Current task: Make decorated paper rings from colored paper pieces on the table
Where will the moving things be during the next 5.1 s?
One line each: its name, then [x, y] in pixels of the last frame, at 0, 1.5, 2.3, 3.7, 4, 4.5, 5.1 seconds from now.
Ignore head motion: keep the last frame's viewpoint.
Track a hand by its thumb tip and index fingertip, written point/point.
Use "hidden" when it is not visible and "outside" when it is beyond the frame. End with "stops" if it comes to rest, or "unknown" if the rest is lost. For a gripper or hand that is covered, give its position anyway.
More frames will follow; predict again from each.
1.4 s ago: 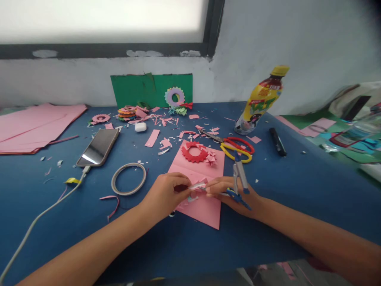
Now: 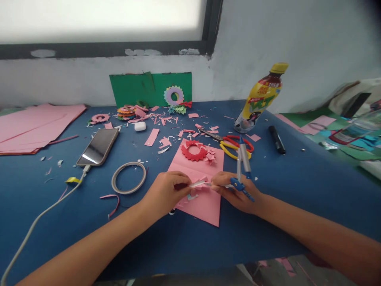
blue and white drawing compass: [240, 176] [238, 168] [245, 181] [219, 199] [222, 199] [223, 203] [220, 201]
pink and light blue folded paper ring: [192, 191] [192, 188] [191, 187] [196, 189] [198, 189] [197, 190] [202, 187]
left hand: [193, 187]/[193, 193] [190, 184]/[192, 182] [200, 185]/[204, 185] [199, 186]/[202, 190] [204, 190]/[208, 189] [203, 190]/[206, 191] [202, 185]/[207, 184]
right hand: [216, 188]/[213, 191] [208, 187]/[214, 173] [210, 187]/[212, 181] [211, 187]/[212, 186] [210, 186]/[218, 184] [210, 192]/[218, 190] [214, 188]/[216, 191]

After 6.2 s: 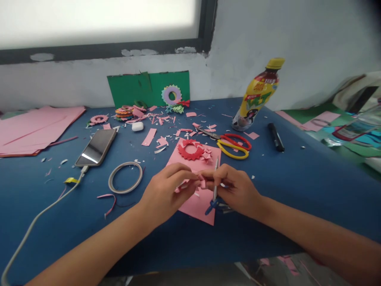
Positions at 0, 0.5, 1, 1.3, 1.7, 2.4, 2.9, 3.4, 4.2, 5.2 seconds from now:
blue and white drawing compass: [214, 200] [272, 189] [248, 195] [246, 197] [246, 203] [246, 204] [247, 205] [245, 209] [247, 208] [232, 172]
pink and light blue folded paper ring: [190, 187] [182, 183] [172, 185] stops
left hand: [197, 185]/[199, 181] [199, 186]/[196, 177] [199, 188]/[199, 183] [198, 189]/[199, 184] [199, 190]/[201, 185] [199, 191]/[201, 184] [199, 190]/[200, 184] [197, 190]/[201, 184] [198, 191]/[201, 185] [196, 188]/[191, 184]
right hand: [210, 185]/[216, 189] [232, 156]/[214, 159] [211, 188]/[211, 186] [210, 189]/[209, 188] [213, 192]/[211, 193] [213, 192]/[212, 195] [215, 191]/[214, 195] [212, 194]/[211, 200] [214, 193]/[213, 197] [220, 157]/[213, 160]

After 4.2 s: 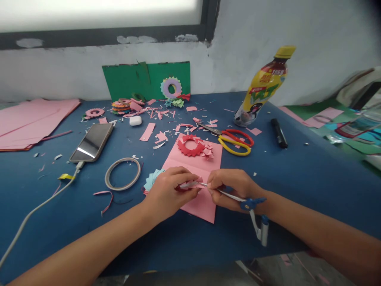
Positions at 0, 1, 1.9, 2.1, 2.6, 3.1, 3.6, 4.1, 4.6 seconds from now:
blue and white drawing compass: [250, 207] [234, 169] [211, 156] stops
pink and light blue folded paper ring: [170, 184] [171, 184] [184, 185] [188, 185] [175, 188] [164, 190] [175, 193] stops
left hand: [198, 188]/[201, 182] [196, 185]/[191, 181] [194, 183]/[196, 183] [195, 186]/[196, 186] [178, 185]/[181, 189] [152, 174]/[152, 180] [178, 188]/[180, 193] [183, 183]/[183, 190] [182, 188]/[184, 190]
right hand: [215, 191]/[215, 195] [222, 154]/[214, 157] [203, 187]/[193, 182] [203, 187]/[194, 186] [203, 184]/[196, 181] [204, 187]/[195, 182] stops

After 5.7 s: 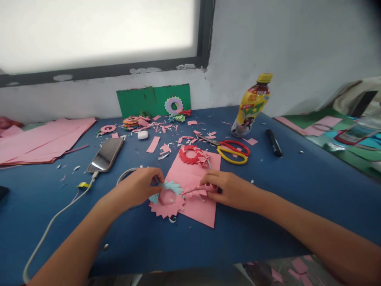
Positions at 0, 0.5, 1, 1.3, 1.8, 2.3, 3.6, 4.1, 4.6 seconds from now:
pink and light blue folded paper ring: [169, 199] [166, 188] [164, 188] [164, 190] [178, 200] [180, 195] [182, 195] [191, 194] [197, 197]
left hand: [162, 185]/[162, 184] [164, 179]/[166, 174] [162, 176]/[164, 171] [164, 174]/[165, 169] [179, 181]/[178, 175] [176, 177]/[174, 170] [189, 186]/[185, 181] [194, 193]/[203, 185] [193, 192]/[202, 184]
right hand: [208, 191]/[202, 189] [211, 182]/[205, 179] [209, 183]/[204, 179] [209, 185]/[204, 179] [202, 197]/[200, 199] [203, 200]/[206, 205] [203, 198]/[195, 187] [201, 191]/[201, 187] [203, 189]/[201, 185]

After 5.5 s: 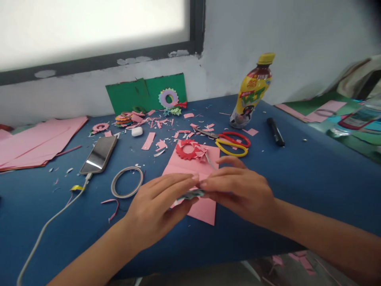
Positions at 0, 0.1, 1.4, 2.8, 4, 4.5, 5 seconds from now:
pink and light blue folded paper ring: [192, 196] [199, 195] [202, 203] [199, 200] [197, 201] [200, 205] [198, 202]
left hand: [192, 201]/[203, 187] [190, 202]/[200, 196] [194, 223]/[203, 228] [187, 222]/[199, 227] [187, 187]/[194, 184] [193, 189]/[195, 185] [191, 186]/[191, 179]
right hand: [207, 193]/[200, 194] [213, 198]/[203, 204] unknown

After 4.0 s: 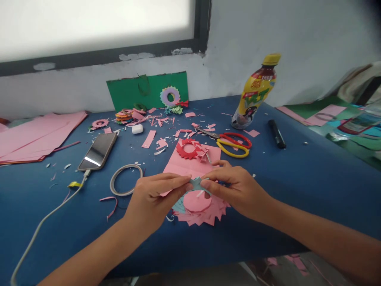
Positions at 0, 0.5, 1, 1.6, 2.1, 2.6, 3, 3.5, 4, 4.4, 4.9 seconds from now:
pink and light blue folded paper ring: [199, 201] [201, 205] [200, 202] [205, 198] [206, 199] [207, 199] [210, 203] [208, 199] [204, 190] [205, 189] [205, 193]
left hand: [189, 187]/[196, 183] [195, 189]/[196, 185] [193, 185]/[192, 179] [195, 220]/[197, 224] [188, 219]/[196, 230] [183, 220]/[197, 230] [181, 222]/[199, 234] [179, 220]/[196, 232] [186, 213]/[196, 220] [196, 213]/[197, 214] [193, 217]/[195, 219]
right hand: [201, 182]/[204, 197] [197, 186]/[201, 197] [204, 175]/[209, 191] [222, 210]/[207, 216] [229, 223]/[211, 225] [224, 216]/[207, 224] [237, 217]/[212, 229] [233, 215]/[212, 224] [224, 205]/[205, 208] [220, 204]/[208, 212] [217, 220]/[209, 224]

